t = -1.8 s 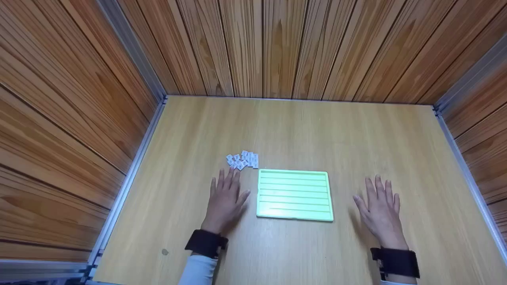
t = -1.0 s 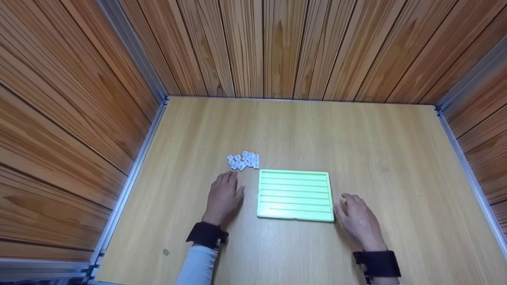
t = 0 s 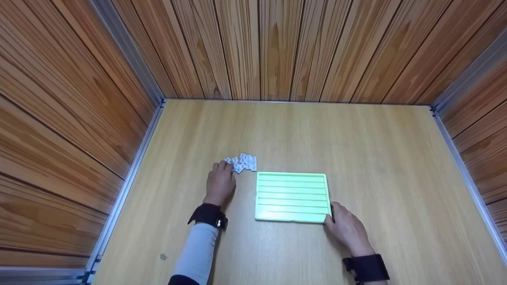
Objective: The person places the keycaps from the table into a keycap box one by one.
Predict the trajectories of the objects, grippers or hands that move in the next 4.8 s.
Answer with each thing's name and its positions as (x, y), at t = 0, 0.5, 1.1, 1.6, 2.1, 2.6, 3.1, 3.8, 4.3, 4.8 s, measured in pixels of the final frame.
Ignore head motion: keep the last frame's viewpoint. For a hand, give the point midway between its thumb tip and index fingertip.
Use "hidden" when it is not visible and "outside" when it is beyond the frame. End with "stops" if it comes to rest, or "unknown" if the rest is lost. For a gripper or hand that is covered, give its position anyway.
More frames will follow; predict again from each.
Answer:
small white keycap: hidden hidden (233, 174) (239, 173) (243, 173) (253, 174) (260, 176) (263, 177) stops
left hand: (236, 171) (236, 173) (240, 176) (245, 174) (250, 174) (259, 175) (266, 176) stops

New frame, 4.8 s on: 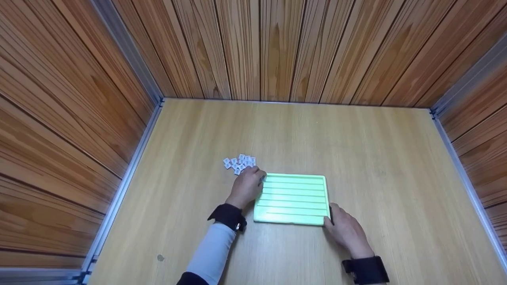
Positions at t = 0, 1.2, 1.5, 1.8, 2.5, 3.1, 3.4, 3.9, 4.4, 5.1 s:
small white keycap: (227, 165) (227, 165) (227, 165) hidden hidden hidden hidden (245, 166) (250, 169) (256, 170)
left hand: (267, 179) (265, 177) (256, 172) (248, 171) (235, 168) (232, 167) (236, 167) (249, 167) (257, 170) (262, 171)

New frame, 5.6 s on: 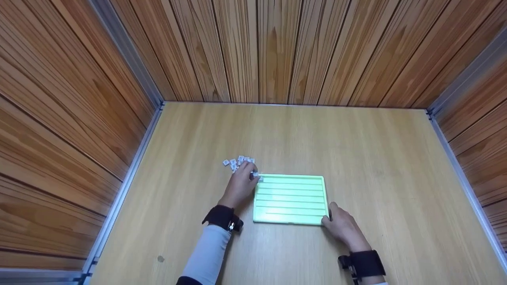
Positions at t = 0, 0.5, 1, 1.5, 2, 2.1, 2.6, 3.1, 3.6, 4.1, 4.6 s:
small white keycap: (255, 174) (258, 174) (264, 175) stops
left hand: (262, 176) (266, 174) (272, 174) (272, 178) (272, 180) (272, 179) (271, 180) (270, 179) (256, 169) (244, 166) (234, 164)

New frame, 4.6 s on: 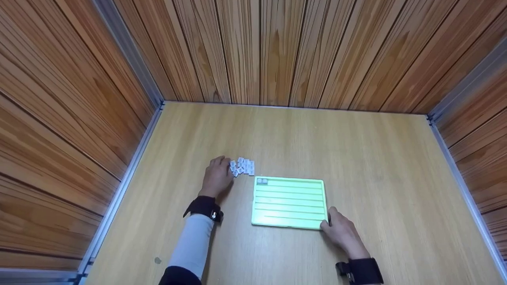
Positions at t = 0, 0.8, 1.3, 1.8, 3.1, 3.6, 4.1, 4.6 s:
small white keycap: hidden hidden hidden (245, 167) (263, 176) (271, 180) stops
left hand: (234, 166) (230, 167) (233, 168) (251, 171) (270, 177) (274, 180) stops

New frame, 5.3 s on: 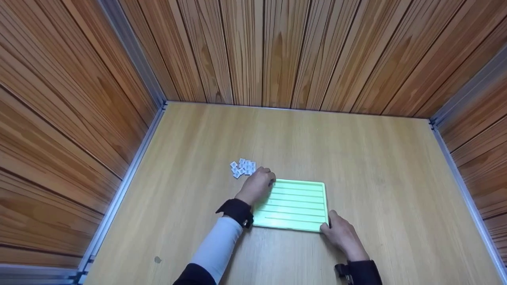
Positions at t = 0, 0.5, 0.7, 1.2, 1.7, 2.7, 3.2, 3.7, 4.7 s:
small white keycap: (237, 175) (237, 175) hidden hidden hidden hidden (249, 175) (251, 176) (255, 175)
left hand: (276, 183) (270, 178) (262, 175) (248, 174) (244, 177) (248, 178) (255, 176) (258, 178) (263, 176)

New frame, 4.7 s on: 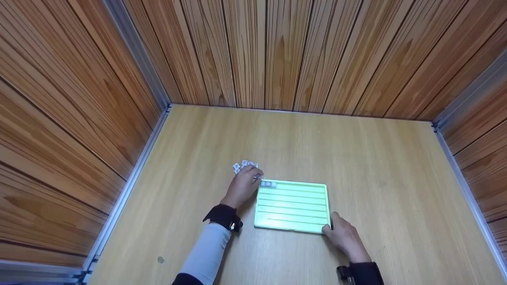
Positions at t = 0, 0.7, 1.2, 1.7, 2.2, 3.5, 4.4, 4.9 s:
small white keycap: (257, 177) (268, 179) (278, 183) stops
left hand: (265, 178) (277, 179) (283, 181) (286, 184) (285, 185) (284, 186) (276, 181) (259, 176)

